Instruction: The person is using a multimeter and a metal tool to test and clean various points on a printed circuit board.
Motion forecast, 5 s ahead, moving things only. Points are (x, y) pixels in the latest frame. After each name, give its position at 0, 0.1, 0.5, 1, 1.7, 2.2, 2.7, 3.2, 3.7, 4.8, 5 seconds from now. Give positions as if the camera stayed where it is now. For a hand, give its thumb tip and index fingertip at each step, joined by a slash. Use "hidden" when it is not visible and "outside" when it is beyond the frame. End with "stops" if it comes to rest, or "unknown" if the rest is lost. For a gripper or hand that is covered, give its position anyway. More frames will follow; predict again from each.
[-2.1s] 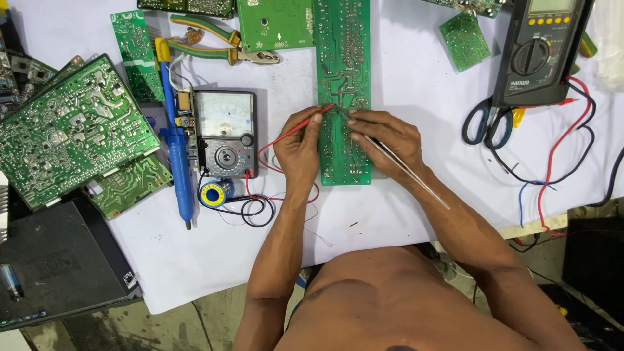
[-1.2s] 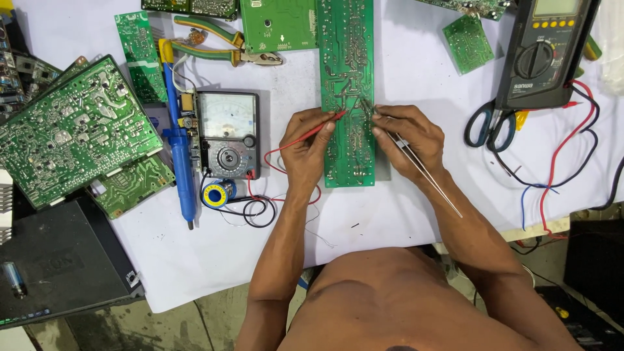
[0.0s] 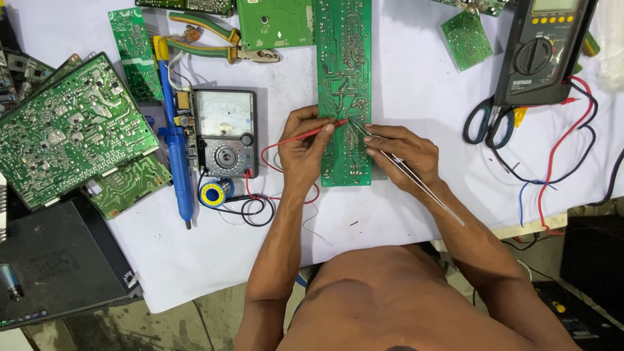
red multimeter probe: (323, 130) (321, 129) (318, 129) (319, 133) (315, 130) (318, 140) (319, 134) (331, 137) stops
long metal tweezers: (408, 173) (414, 170) (407, 183) (401, 185) (402, 184) (410, 181) (408, 188) (415, 180) (413, 182) (422, 194) (420, 188)
left hand: (331, 127)/(331, 120) (329, 127)/(330, 121) (325, 127)/(328, 123) (324, 131)/(327, 128) (322, 130)/(326, 126) (324, 139)/(326, 139) (326, 134)/(328, 131) (338, 138)/(340, 132) (332, 132)/(334, 127) (337, 138)/(339, 136) (334, 136)/(337, 136)
right hand: (367, 149)/(364, 142) (381, 136)/(377, 129) (371, 154)/(367, 147) (369, 166)/(364, 162) (371, 166)/(366, 162) (375, 163)/(369, 158) (375, 155)/(370, 153) (390, 154)/(385, 151) (384, 156)/(381, 154) (387, 173)/(385, 170) (386, 164)/(386, 161)

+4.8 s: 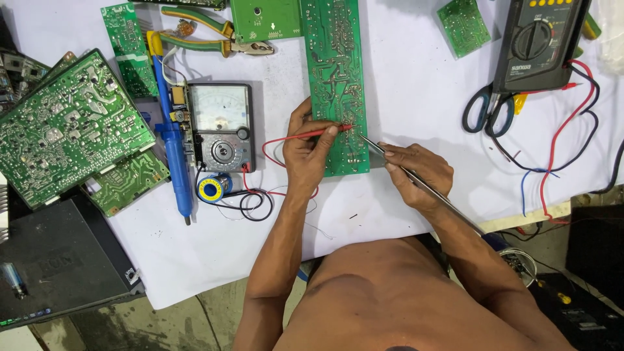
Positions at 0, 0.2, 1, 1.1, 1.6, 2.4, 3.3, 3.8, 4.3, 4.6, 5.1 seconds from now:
red multimeter probe: (326, 132) (323, 130) (311, 123) (310, 120) (308, 123) (305, 113) (307, 115) (311, 105) (311, 101) (310, 98) (309, 83)
long metal tweezers: (419, 183) (417, 177) (416, 145) (410, 147) (405, 143) (411, 119) (408, 129) (411, 110) (401, 110) (403, 102) (412, 77)
left hand: (333, 129)/(334, 127) (329, 127)/(332, 127) (319, 121)/(323, 116) (317, 118)/(318, 112) (312, 119)/(315, 115) (312, 111)/(312, 104) (315, 111)/(316, 105) (321, 101)/(319, 93) (316, 98)/(316, 92) (318, 92)/(318, 86) (321, 78)/(319, 74)
right hand: (384, 163)/(382, 160) (382, 154)/(382, 150) (378, 126)/(380, 116) (369, 123)/(371, 116) (363, 120)/(362, 116) (366, 100)/(365, 94) (365, 108)/(365, 105) (370, 88)/(369, 82) (364, 91)/(363, 83) (365, 84)/(364, 75) (364, 64)/(364, 55)

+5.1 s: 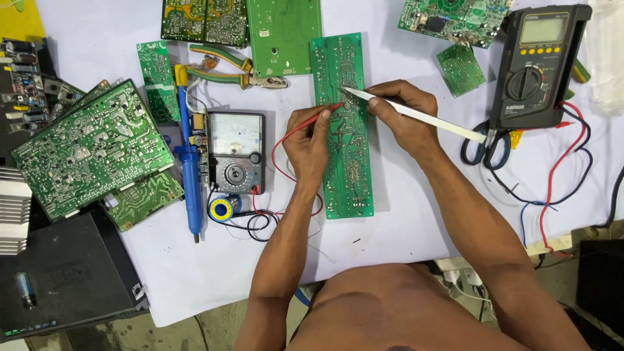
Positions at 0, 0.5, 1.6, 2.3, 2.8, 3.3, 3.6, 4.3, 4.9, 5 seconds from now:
long metal tweezers: (412, 113) (415, 119) (406, 120) (409, 118) (422, 114) (428, 118) (435, 116) (441, 111) stops
left hand: (329, 112)/(328, 108) (327, 113)/(326, 108) (321, 105)/(318, 97) (325, 105)/(324, 98) (323, 112)/(323, 106) (327, 112)/(327, 106) (324, 113)/(325, 107) (333, 120)/(333, 113) stops
right hand: (369, 100)/(369, 92) (378, 101)/(377, 95) (371, 101)/(370, 94) (370, 104)/(370, 100) (379, 103)/(379, 101) (384, 111)/(386, 107) (384, 119)/(384, 116) (391, 112)/(392, 109) stops

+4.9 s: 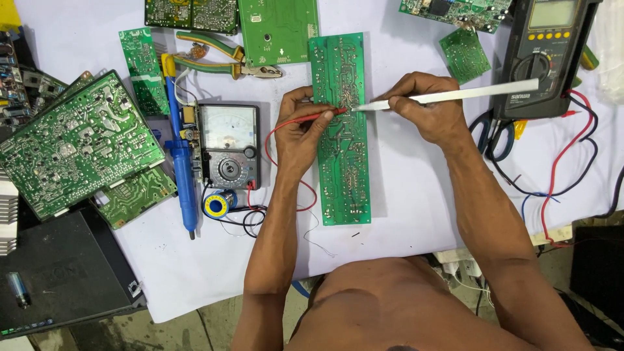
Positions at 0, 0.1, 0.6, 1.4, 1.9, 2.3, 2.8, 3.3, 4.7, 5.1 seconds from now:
left hand: (330, 112)/(330, 107) (327, 109)/(328, 102) (326, 109)/(326, 103) (329, 111)/(329, 104) (329, 109)/(329, 102) (326, 108)/(327, 99) (325, 107)/(324, 98) (328, 107)/(326, 99) (326, 106)/(324, 97) (322, 104)/(322, 96)
right hand: (390, 100)/(389, 99) (392, 96)/(390, 95) (387, 94)/(384, 92) (387, 99)/(388, 98) (389, 92)/(388, 91) (393, 87)/(389, 84) (387, 94)/(384, 84) stops

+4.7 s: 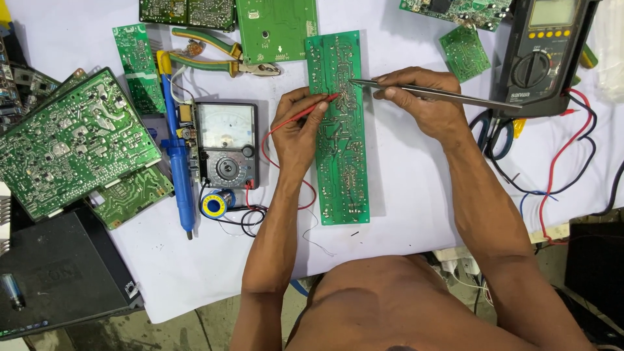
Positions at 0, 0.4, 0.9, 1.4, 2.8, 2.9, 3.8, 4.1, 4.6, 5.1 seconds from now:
right hand: (381, 93)/(380, 85) (383, 90)/(382, 84) (378, 92)/(375, 88) (378, 81)/(375, 75) (376, 86)/(374, 82) (375, 89)/(372, 85) (379, 86)/(375, 79) (374, 99)/(373, 97) (379, 92)/(377, 92) (385, 86)/(380, 85)

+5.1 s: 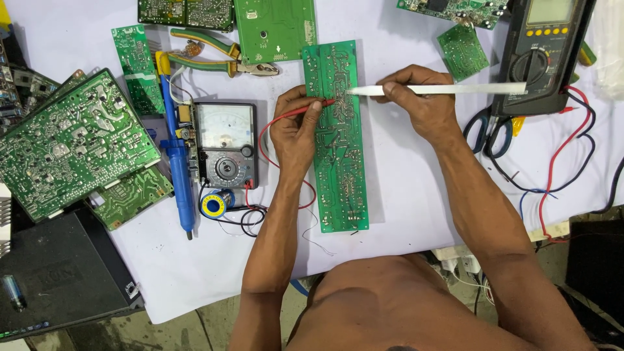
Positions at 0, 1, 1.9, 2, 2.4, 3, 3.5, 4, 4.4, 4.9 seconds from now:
right hand: (384, 86)/(379, 85) (382, 87)/(377, 84) (377, 95)/(375, 93) (377, 94)/(374, 93) (379, 98)/(378, 99) (381, 94)/(377, 94) (382, 87)/(377, 80) (385, 78)/(380, 70) (381, 82)/(376, 79) (387, 78)/(383, 76)

